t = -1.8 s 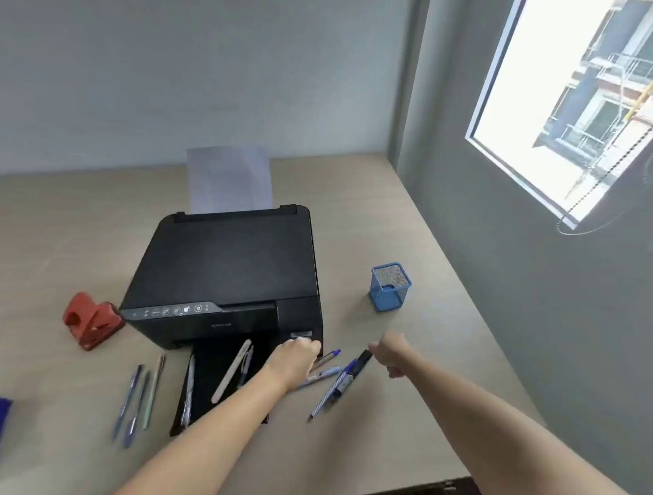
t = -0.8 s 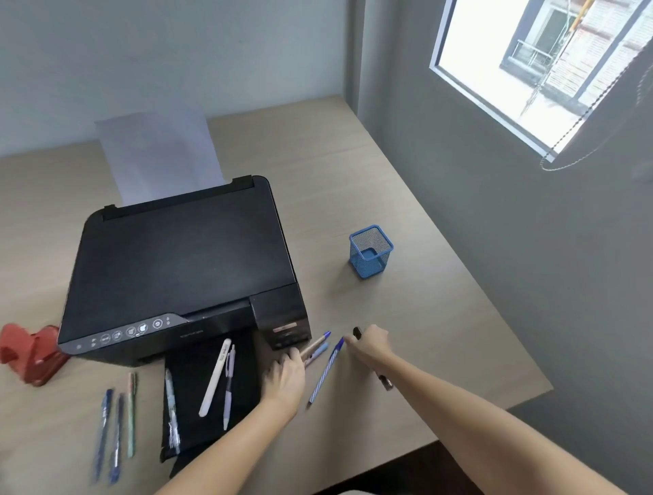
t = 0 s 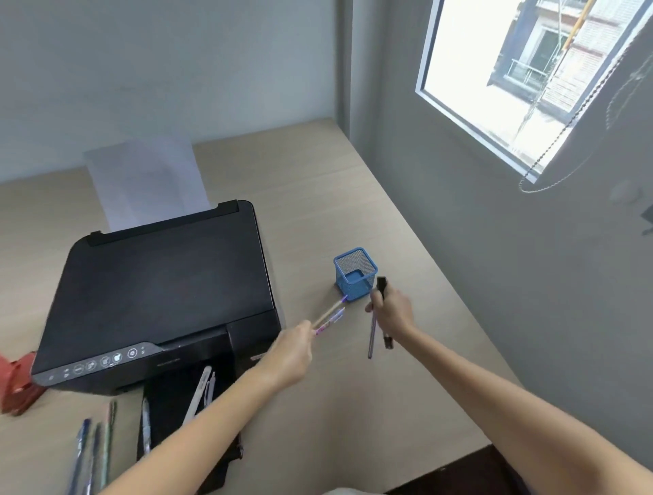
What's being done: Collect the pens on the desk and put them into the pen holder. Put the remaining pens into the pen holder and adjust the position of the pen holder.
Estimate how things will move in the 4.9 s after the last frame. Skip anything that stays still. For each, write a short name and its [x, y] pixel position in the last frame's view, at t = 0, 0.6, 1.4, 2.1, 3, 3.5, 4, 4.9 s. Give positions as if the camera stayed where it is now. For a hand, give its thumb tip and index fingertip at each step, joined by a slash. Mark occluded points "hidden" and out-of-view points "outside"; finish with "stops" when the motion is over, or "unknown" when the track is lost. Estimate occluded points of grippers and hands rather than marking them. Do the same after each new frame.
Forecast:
black marker: [385, 311] [379, 246] [364, 266] stops
blue striped ballpoint pen: [372, 329] [364, 289] [354, 247] stops
pair of tan and light blue pens: [328, 317] [356, 271] hidden hidden hidden hidden hidden hidden
white pen: [197, 396] [197, 396] [197, 396] [197, 396] [292, 354] [340, 230] stops
white pen with gray grip: [209, 391] [209, 391] [209, 391] [204, 419] [352, 318] [364, 255] hidden hidden
pale translucent pen: [146, 426] [146, 426] [146, 426] [144, 396] [292, 353] [333, 235] hidden hidden
left hand: [312, 330]/[308, 343] [338, 273]/[338, 272] [187, 383]/[194, 394] [150, 399]/[151, 401] [306, 358]/[309, 364] [344, 236]/[345, 237] [340, 245]/[330, 236] [70, 473]/[70, 473]
right hand: [377, 294]/[374, 297] [369, 243]/[371, 254] [274, 330]/[281, 334] [205, 402]/[217, 396] [348, 316]/[351, 319] [365, 243]/[365, 249] [364, 236]/[362, 236] [54, 439]/[64, 442]

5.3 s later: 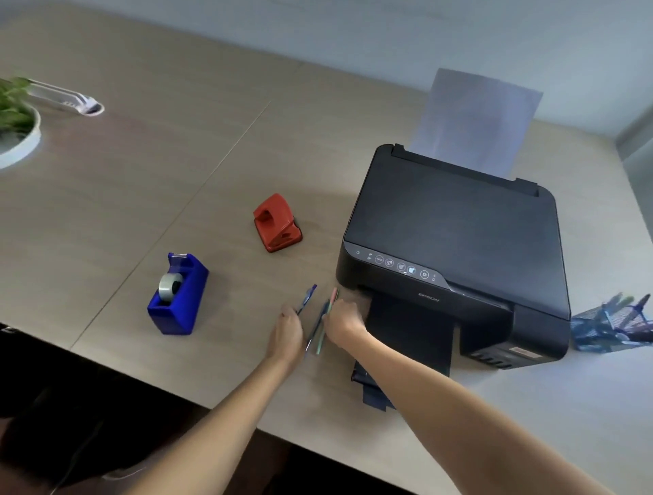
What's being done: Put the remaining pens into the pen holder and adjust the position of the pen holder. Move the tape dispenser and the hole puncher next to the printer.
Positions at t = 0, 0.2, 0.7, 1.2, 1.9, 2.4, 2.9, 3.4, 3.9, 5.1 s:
pair of blue pens: [309, 311] [314, 314] [320, 316] [511, 262] hidden hidden hidden hidden hidden hidden
green and pink pen: [325, 322] [334, 326] [384, 297] outside hidden hidden hidden hidden hidden hidden
blue mesh pen holder: [604, 329] [604, 329] [604, 329] [604, 329] [624, 333] [597, 306] [599, 297] stops
blue tape dispenser: [179, 294] [179, 294] [179, 294] [179, 294] [179, 294] [179, 294] [179, 294] [179, 294] [180, 291] [288, 245]
red hole puncher: [278, 223] [278, 223] [278, 223] [278, 223] [278, 223] [278, 223] [278, 223] [278, 223] [278, 223] [362, 154]
left hand: [289, 317]/[295, 323] [300, 337]/[299, 327] [306, 338]/[303, 327] [530, 291]/[529, 261] [636, 290]/[622, 299] [603, 276]/[605, 289] [613, 240]/[590, 251] [516, 204]/[508, 209] [211, 276]/[175, 260] [313, 250]/[309, 270]
right hand: [335, 317]/[338, 309] [337, 317]/[336, 307] [390, 300]/[388, 294] outside outside [633, 311]/[612, 313] outside [553, 208]/[537, 204] [307, 210]/[307, 209] [406, 157]/[411, 155]

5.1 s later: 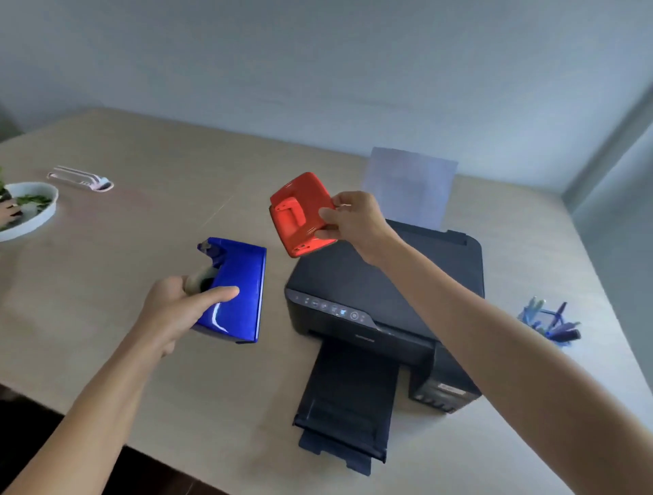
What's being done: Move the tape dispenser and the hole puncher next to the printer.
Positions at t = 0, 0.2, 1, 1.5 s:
blue tape dispenser: [231, 290] [415, 335] [582, 438] [569, 430]
red hole puncher: [304, 214] [417, 230] [578, 430] [559, 421]
left hand: [238, 291]/[223, 306] [367, 318]/[369, 327] [538, 429]/[533, 427] [557, 428]/[509, 395]
right hand: [321, 217]/[326, 214] [457, 239]/[459, 237] [622, 448]/[631, 448] [598, 439]/[596, 440]

